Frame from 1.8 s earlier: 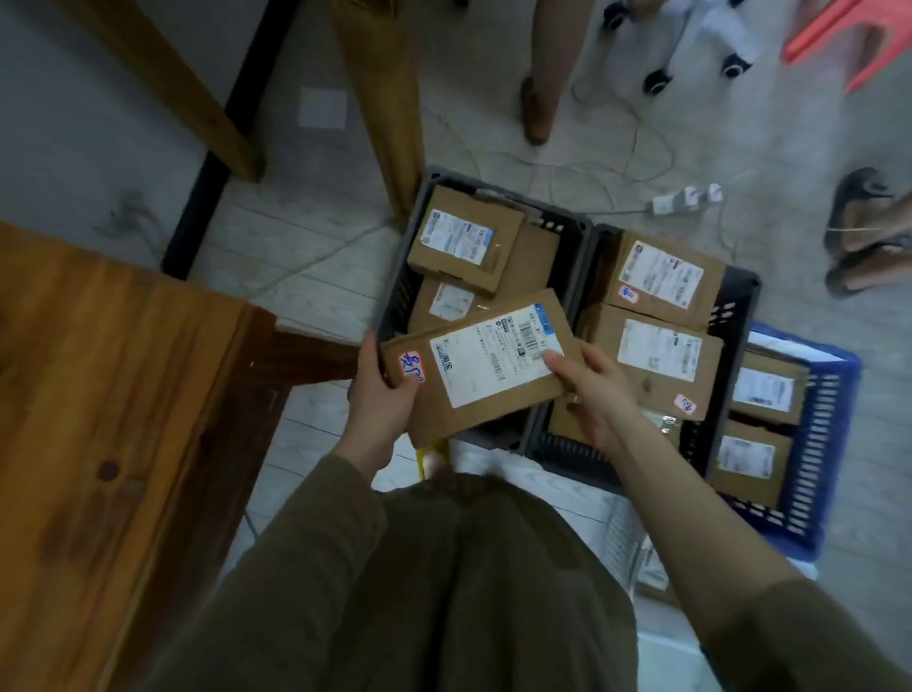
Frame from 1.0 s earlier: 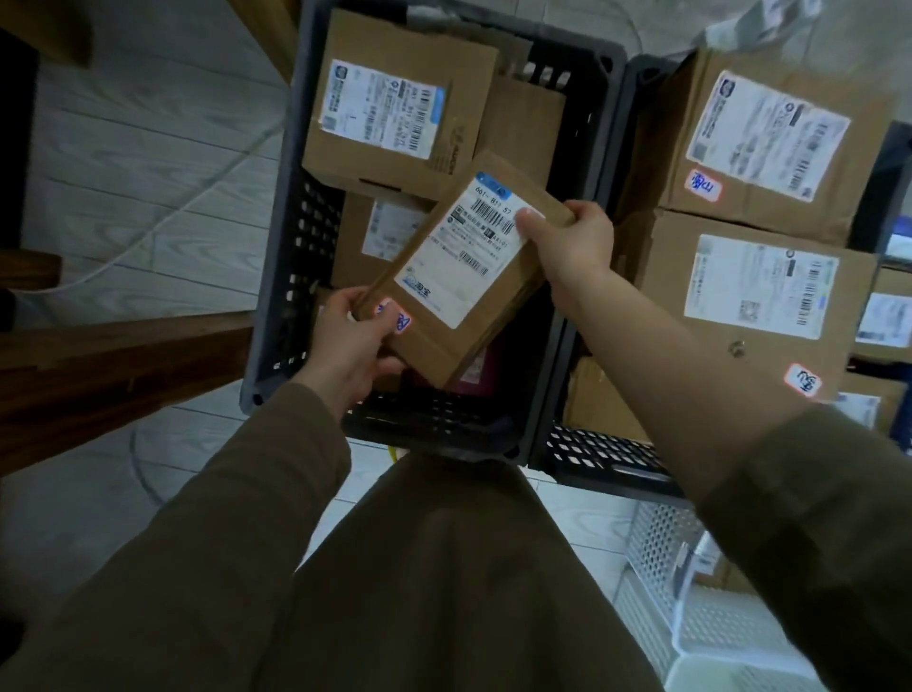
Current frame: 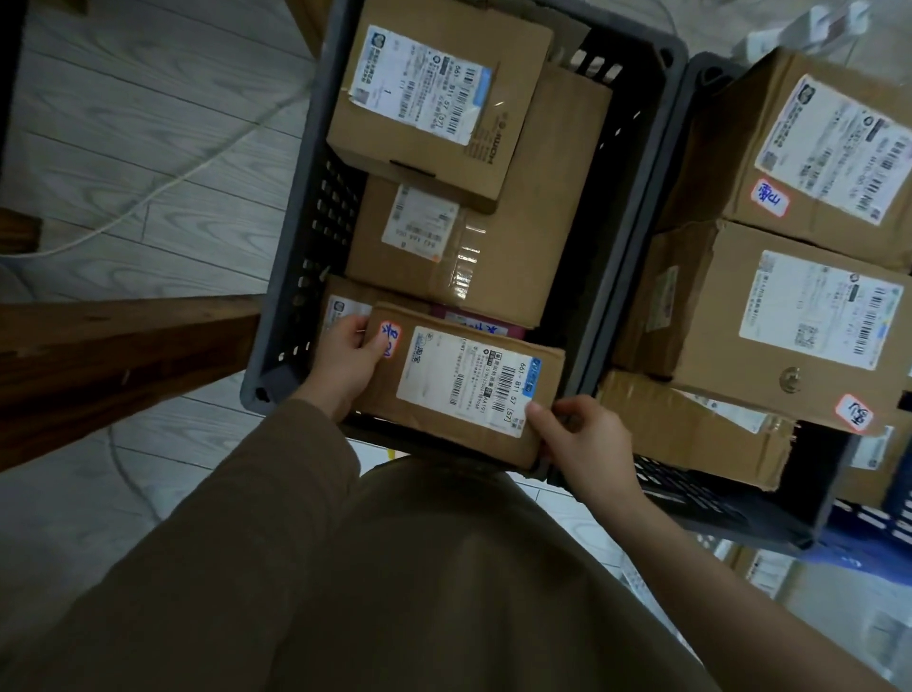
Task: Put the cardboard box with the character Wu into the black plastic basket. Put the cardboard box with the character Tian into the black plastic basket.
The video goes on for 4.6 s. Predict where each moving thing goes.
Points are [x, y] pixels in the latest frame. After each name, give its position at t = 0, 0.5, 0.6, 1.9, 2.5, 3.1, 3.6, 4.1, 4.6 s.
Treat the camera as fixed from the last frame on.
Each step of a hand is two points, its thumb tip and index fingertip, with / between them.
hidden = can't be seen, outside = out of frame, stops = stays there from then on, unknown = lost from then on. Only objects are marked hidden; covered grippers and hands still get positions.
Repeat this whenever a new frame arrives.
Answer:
narrow cardboard box with Wu sticker: [459, 382] [452, 376] [448, 374] [556, 230] [587, 140] [588, 143] [582, 157] [582, 157] hidden
left hand: [383, 330]/[384, 319] [379, 348]/[371, 336] [375, 348]/[366, 336] [494, 287]/[472, 290] [525, 197]/[498, 211] [510, 205]/[551, 151] [585, 183]/[577, 144] unknown
right hand: [529, 402]/[543, 413] [521, 387]/[529, 401] [518, 381]/[531, 393] [548, 315]/[572, 259] [579, 223]/[593, 172] [579, 222]/[595, 168] [603, 208]/[620, 183] unknown

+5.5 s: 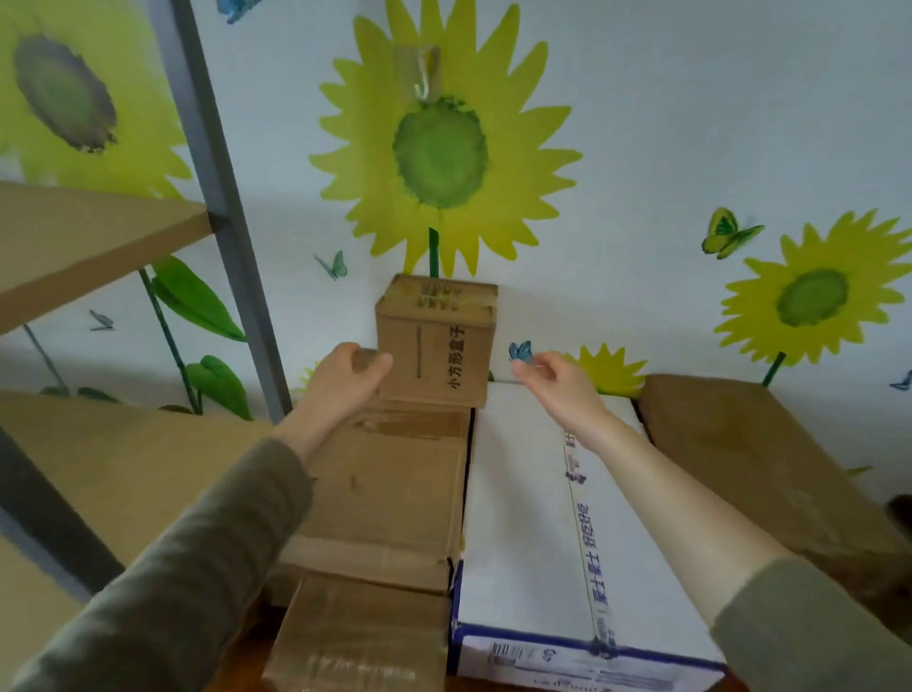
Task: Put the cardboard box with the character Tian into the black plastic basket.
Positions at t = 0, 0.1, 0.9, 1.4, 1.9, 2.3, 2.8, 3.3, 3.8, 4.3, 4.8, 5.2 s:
small square cardboard box with Tian sticker: [436, 342] [436, 342] [452, 342] [468, 369] [512, 426] [662, 545] hidden hidden hidden outside outside outside
left hand: [391, 352]/[360, 339] [391, 323]/[356, 322] [358, 306]/[394, 332] [375, 335]/[402, 338] [397, 370]/[424, 391] [550, 473]/[549, 506] outside unknown
right hand: [512, 361]/[526, 357] [507, 320]/[518, 332] [527, 343]/[507, 341] [532, 350]/[514, 353] [600, 408]/[566, 415] [828, 570]/[762, 550] unknown

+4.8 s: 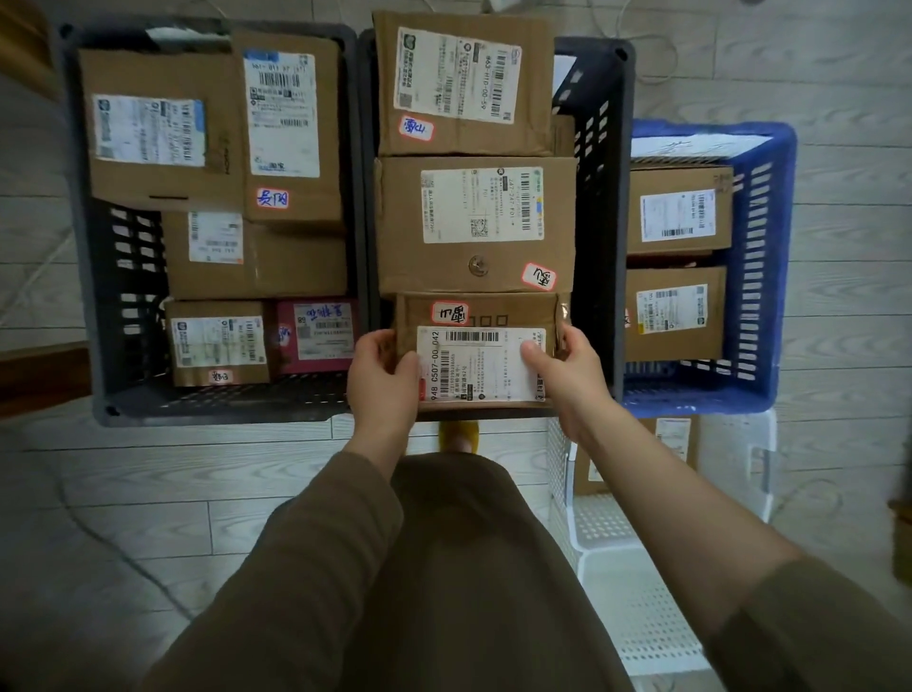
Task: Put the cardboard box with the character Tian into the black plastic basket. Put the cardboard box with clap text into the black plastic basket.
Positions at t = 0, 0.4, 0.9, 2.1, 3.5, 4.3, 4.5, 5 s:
left hand: [408, 351]/[398, 331] [401, 350]/[394, 328] [403, 352]/[377, 329] unknown

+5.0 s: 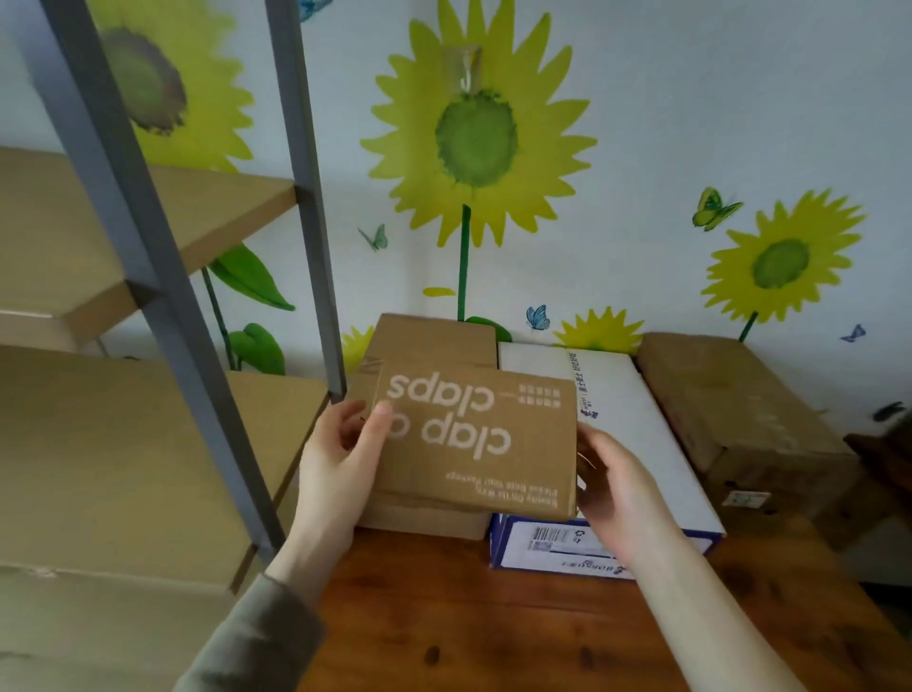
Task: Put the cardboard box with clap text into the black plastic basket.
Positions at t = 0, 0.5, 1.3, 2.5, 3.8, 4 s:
small cardboard box with clap text: [473, 439] [482, 462] outside outside outside outside
left hand: [380, 399]/[380, 396] [401, 446]/[395, 440] outside outside outside outside
right hand: [571, 426]/[548, 420] [582, 457]/[565, 439] outside outside outside outside

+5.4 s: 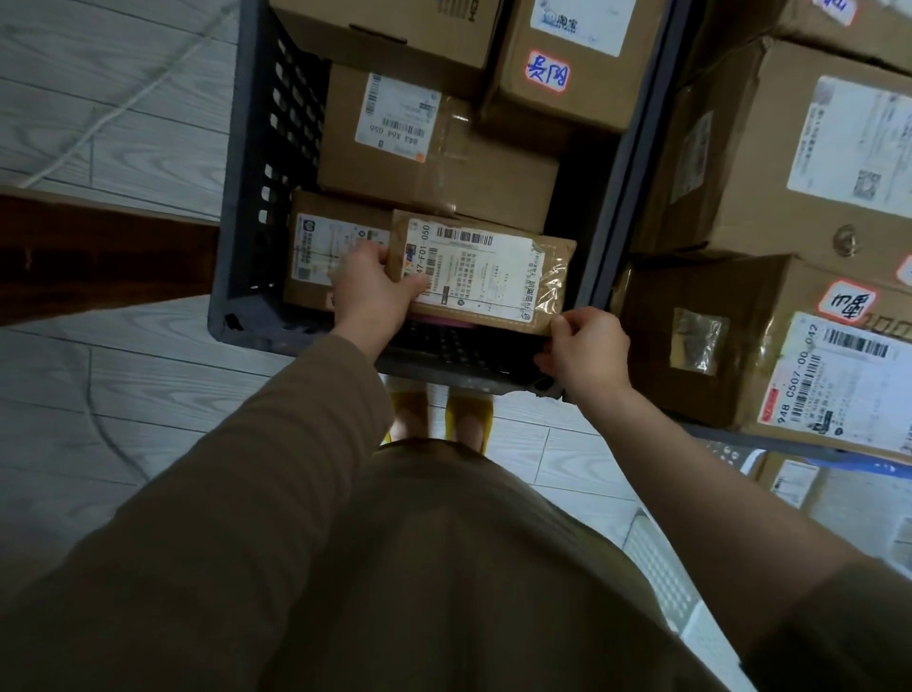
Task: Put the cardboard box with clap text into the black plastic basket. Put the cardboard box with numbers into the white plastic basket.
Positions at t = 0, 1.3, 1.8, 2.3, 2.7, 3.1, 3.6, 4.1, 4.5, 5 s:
small cardboard box with clap text: [480, 273] [478, 286] [468, 284] [468, 285] [471, 284] [482, 296] [482, 296] [482, 296] hidden hidden
left hand: [423, 271]/[397, 256] [432, 311]/[449, 226] [426, 306]/[446, 234] [425, 306]/[443, 234] [428, 297]/[441, 229] [467, 313]/[438, 233] unknown
right hand: [560, 317]/[543, 327] [513, 335]/[506, 247] [502, 321]/[498, 249] [505, 325]/[498, 247] [506, 327]/[507, 248] [572, 327]/[624, 191] unknown

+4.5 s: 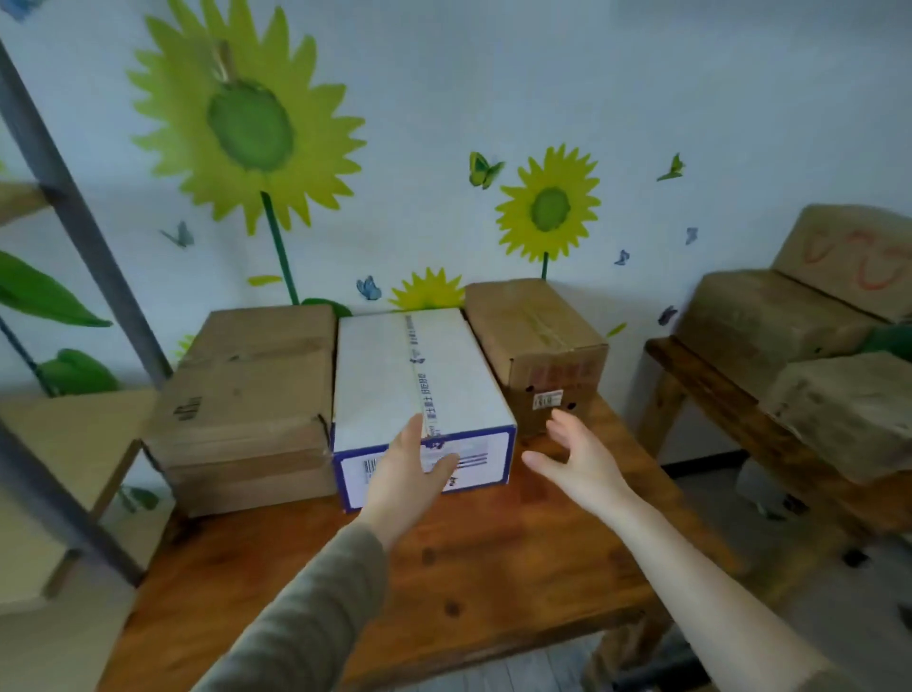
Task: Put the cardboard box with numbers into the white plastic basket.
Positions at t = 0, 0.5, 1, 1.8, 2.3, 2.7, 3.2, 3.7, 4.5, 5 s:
large cardboard box with purple print and number label: [534, 347] [534, 347] [535, 344] [580, 318] [554, 291] [526, 275] [532, 270] [538, 262] [541, 287] [567, 298]
left hand: [457, 447]/[420, 402] [511, 374]/[477, 356] [530, 348]/[514, 350] [568, 287]/[562, 271] [522, 266]/[509, 289] [494, 267]/[483, 265] [474, 266]/[487, 256] [502, 256]/[490, 264] [526, 286]/[501, 278] [547, 304]/[523, 295]
right hand: [518, 453]/[549, 405] [576, 366]/[593, 347] [586, 331]/[590, 345] [673, 316]/[666, 316] [658, 297]/[638, 300] [629, 290]/[610, 287] [612, 257]/[586, 270] [637, 262]/[608, 275] [613, 304]/[594, 313] unknown

